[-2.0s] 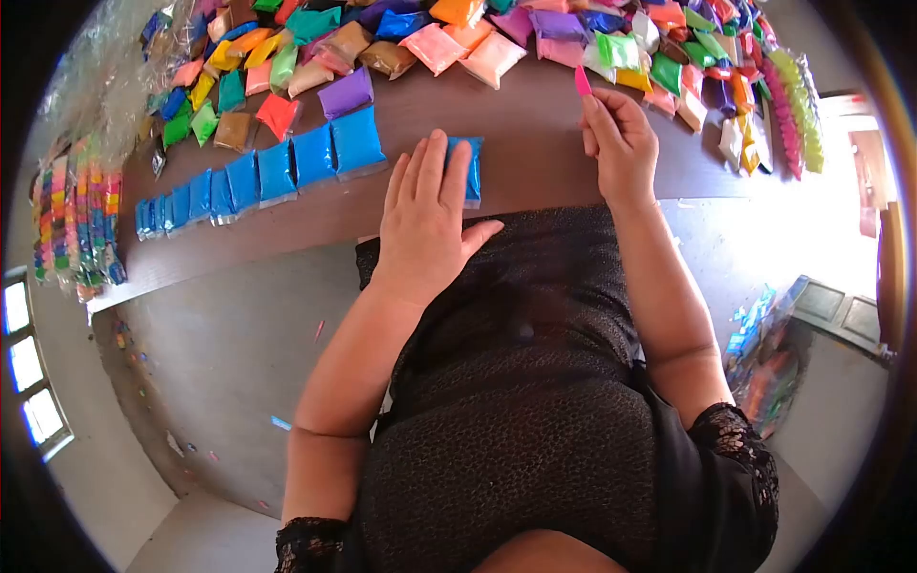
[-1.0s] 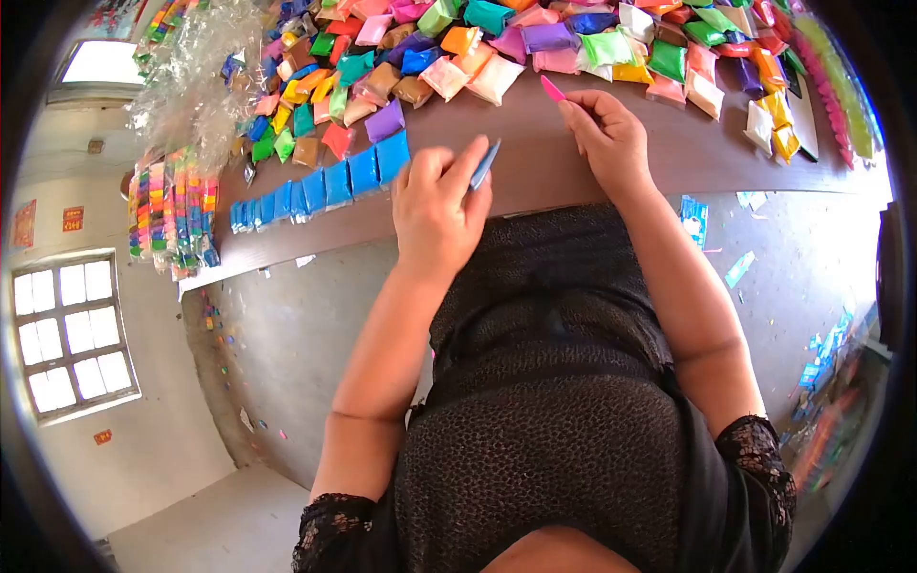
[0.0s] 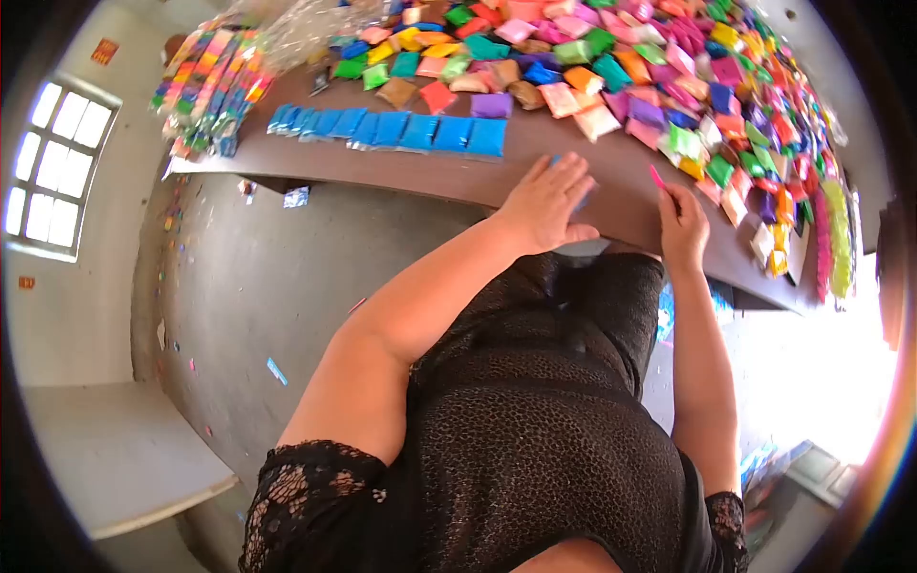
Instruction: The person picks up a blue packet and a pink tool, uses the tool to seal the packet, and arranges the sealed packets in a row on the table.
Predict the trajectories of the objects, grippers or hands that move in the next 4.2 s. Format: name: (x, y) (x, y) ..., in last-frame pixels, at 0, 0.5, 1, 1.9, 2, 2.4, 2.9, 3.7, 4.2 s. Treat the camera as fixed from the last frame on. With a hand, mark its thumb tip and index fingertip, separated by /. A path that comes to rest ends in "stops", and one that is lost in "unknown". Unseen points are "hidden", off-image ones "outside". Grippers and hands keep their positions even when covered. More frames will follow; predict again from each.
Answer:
blue clay packet: (569, 182) (554, 158) (578, 166) (577, 165) (576, 165) (573, 165) (610, 200) (598, 195) (589, 193)
pink plastic tool: (659, 182) (657, 183) (627, 177) (600, 160) (599, 163) (582, 165) (661, 173) (689, 175) (681, 174)
left hand: (593, 232)/(588, 179) (532, 181)/(550, 158) (561, 195)/(574, 167) (559, 188)/(574, 170) (559, 188)/(574, 170) (560, 189)/(572, 172) (606, 243)/(621, 188) (594, 229)/(612, 177) (599, 208)/(591, 184)
right hand: (664, 194)/(667, 189) (665, 195)/(667, 190) (639, 186)/(642, 182) (609, 168)/(609, 165) (603, 170)/(601, 166) (599, 177)/(593, 168) (672, 189)/(670, 181) (692, 189)/(695, 182) (686, 188)/(690, 179)

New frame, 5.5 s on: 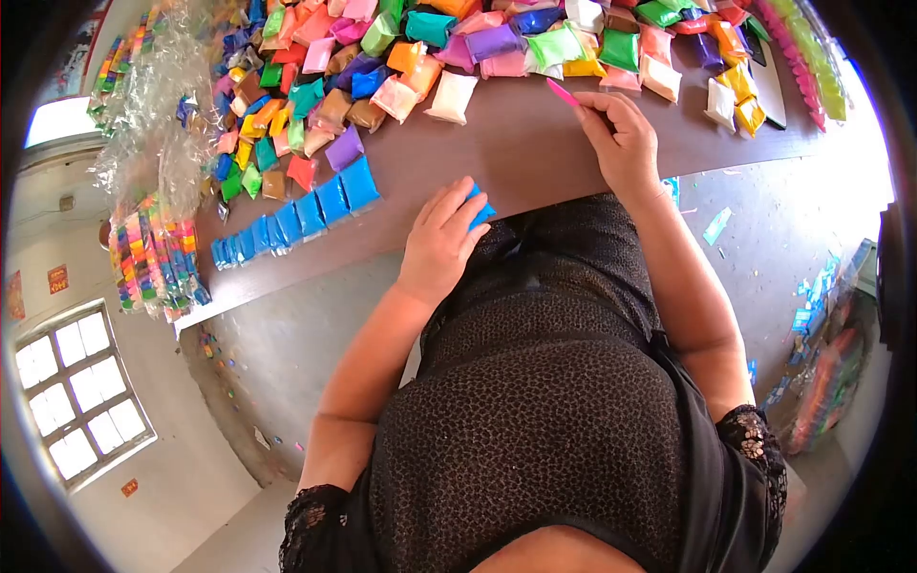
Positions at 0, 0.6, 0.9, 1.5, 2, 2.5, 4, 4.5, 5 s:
blue clay packet: (476, 209) (478, 247) (481, 262) (471, 209) (439, 178) (450, 191) (458, 195) stops
pink plastic tool: (566, 96) (512, 216) (494, 217) (526, 148) (554, 110) (555, 110) (501, 195) (479, 213) (507, 171)
left hand: (484, 229)/(478, 189) (466, 248)/(480, 218) (483, 267)/(492, 208) (482, 223)/(459, 163) (472, 216)/(425, 157) (466, 239)/(436, 180) (469, 237)/(474, 211) stops
right hand: (582, 111)/(580, 97) (529, 219)/(528, 207) (516, 225)/(521, 214) (549, 157)/(547, 146) (574, 121)/(570, 111) (573, 120)/(572, 110) (523, 204)/(524, 199) (500, 224)/(498, 219) (526, 189)/(526, 181)

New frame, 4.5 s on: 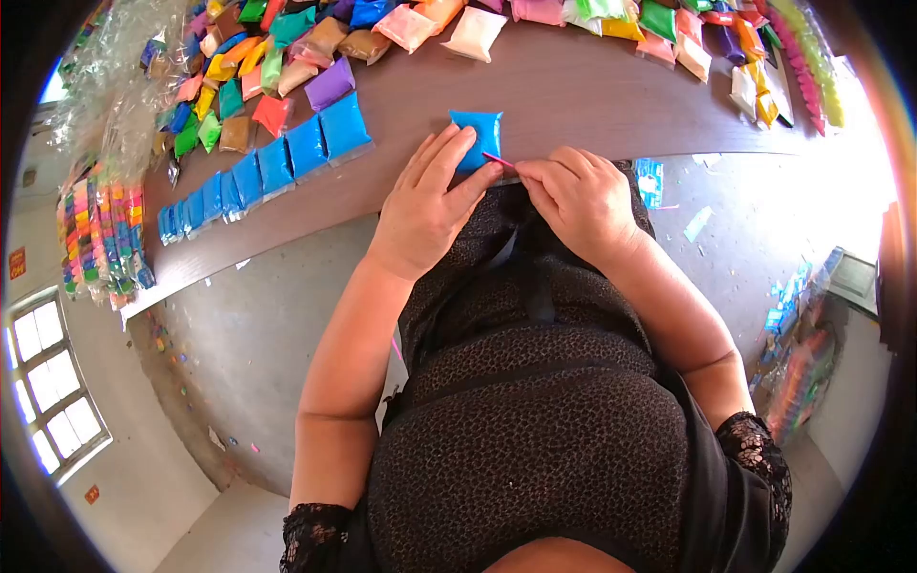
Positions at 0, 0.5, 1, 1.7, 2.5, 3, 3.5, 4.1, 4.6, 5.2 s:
blue clay packet: (477, 140) (476, 142) (490, 179) (450, 157) (480, 170) (472, 115) (422, 29) (471, 109) (469, 110) (518, 168)
pink plastic tool: (504, 163) (545, 115) (587, 71) (584, 74) (583, 75) (585, 77) (584, 78) (584, 79) (580, 79) (563, 108)
left hand: (477, 188)/(498, 164) (476, 195)/(495, 160) (491, 202)/(492, 142) (427, 120)/(435, 117) (484, 135)/(481, 122) (487, 155)/(457, 61) (422, 72)/(413, 19) (508, 152)/(463, 72) (495, 140)/(473, 90) (537, 178)/(520, 124)
right hand: (530, 179)/(529, 172) (567, 138)/(566, 129) (608, 88)/(607, 79) (607, 93)/(605, 85) (606, 95)/(603, 85) (606, 95)/(603, 86) (606, 98)/(605, 90) (606, 99)/(605, 92) (603, 98)/(601, 91) (581, 134)/(558, 125)

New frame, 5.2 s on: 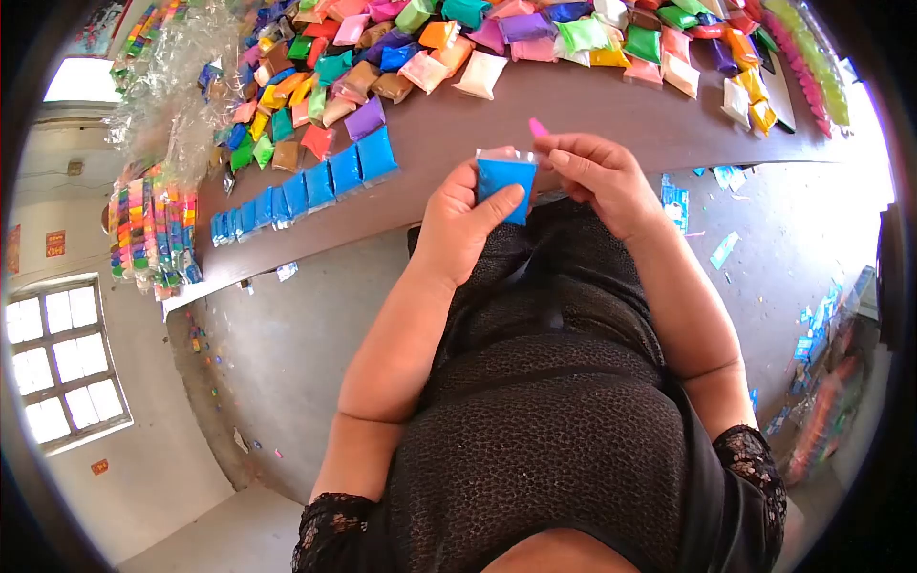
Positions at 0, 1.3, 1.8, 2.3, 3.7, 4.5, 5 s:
blue clay packet: (506, 186) (462, 176) (472, 171) (469, 167) (459, 169) (501, 290) (488, 385)
pink plastic tool: (542, 135) (548, 169) (537, 179) (504, 153) (522, 170) (580, 251) (552, 343)
left hand: (518, 193)/(508, 150) (475, 187)/(471, 167) (490, 187)/(482, 148) (485, 185)/(479, 161) (475, 209)/(401, 124) (515, 338)/(508, 277) (442, 403)/(480, 359)
right hand: (556, 155)/(540, 149) (543, 198)/(537, 175) (562, 181)/(560, 176) (522, 157)/(516, 148) (546, 173)/(533, 168) (540, 284)/(542, 262) (515, 369)/(519, 346)

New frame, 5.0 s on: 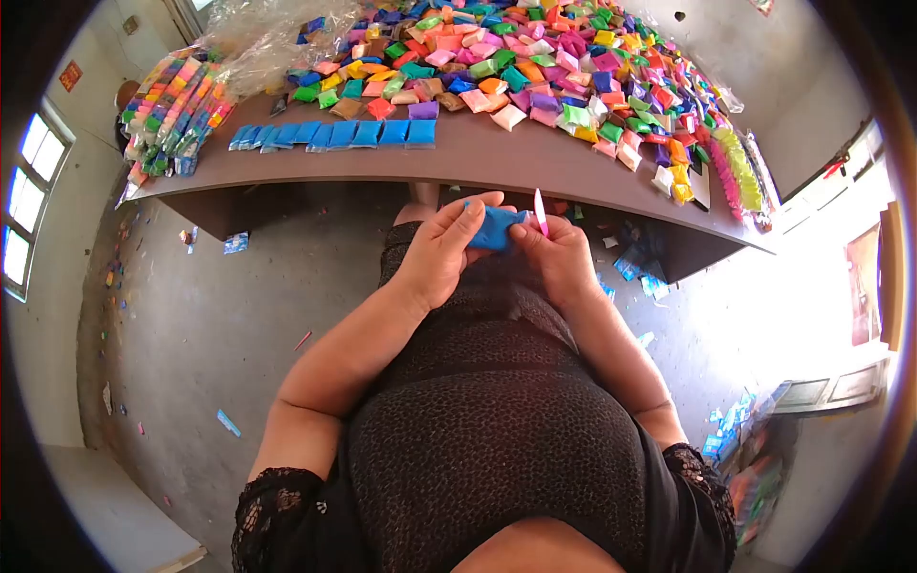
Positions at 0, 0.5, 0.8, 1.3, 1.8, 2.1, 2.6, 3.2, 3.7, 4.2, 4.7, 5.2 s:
blue clay packet: (496, 226) (470, 221) (469, 223) (462, 229) (472, 226) (460, 220) (504, 263) (508, 264) (505, 264) (506, 264) (518, 253) (495, 217)
pink plastic tool: (540, 213) (518, 222) (513, 224) (508, 232) (516, 231) (552, 221) (571, 206) (558, 190) (544, 220) (518, 230) (538, 211) (541, 227)
left hand: (475, 204)/(500, 199) (473, 215)/(483, 199) (465, 208)/(481, 197) (473, 218)/(483, 203) (418, 188)/(442, 172) (479, 228)/(482, 215) (517, 283)/(522, 276) (521, 286)/(524, 283) (521, 285)/(522, 281) (522, 285)/(524, 281) (510, 282)/(505, 286) (495, 245)/(495, 254)
right hand: (513, 227)/(512, 226) (495, 233)/(495, 239) (493, 236)/(491, 247) (489, 246)/(484, 252) (490, 247)/(484, 253) (524, 226)/(512, 230) (541, 219)/(534, 223) (536, 201)/(530, 211) (523, 234)/(522, 237) (504, 238)/(505, 243) (517, 224)/(518, 234) (514, 246)/(514, 249)

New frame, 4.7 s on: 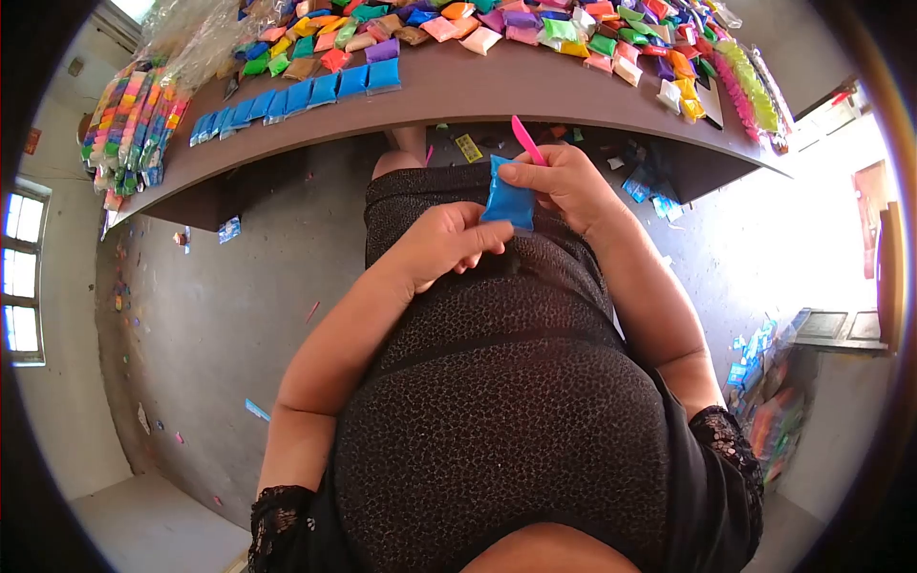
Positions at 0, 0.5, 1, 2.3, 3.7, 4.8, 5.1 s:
blue clay packet: (509, 196) (474, 156) (462, 176) (431, 173) (459, 181) (470, 203) (470, 160)
pink plastic tool: (527, 142) (533, 161) (501, 179) (514, 172) (514, 184) (522, 178) (529, 148)
left hand: (503, 232)/(500, 235) (480, 190)/(482, 200) (487, 195)/(480, 177) (439, 163)/(448, 148) (468, 175)/(476, 162) (451, 172)/(462, 166) (445, 165)/(477, 156)
right hand: (502, 161)/(506, 172) (503, 188)/(504, 192) (489, 213)/(495, 209) (490, 191)/(486, 206) (482, 208)/(481, 208) (504, 199)/(507, 202) (515, 164)/(508, 171)

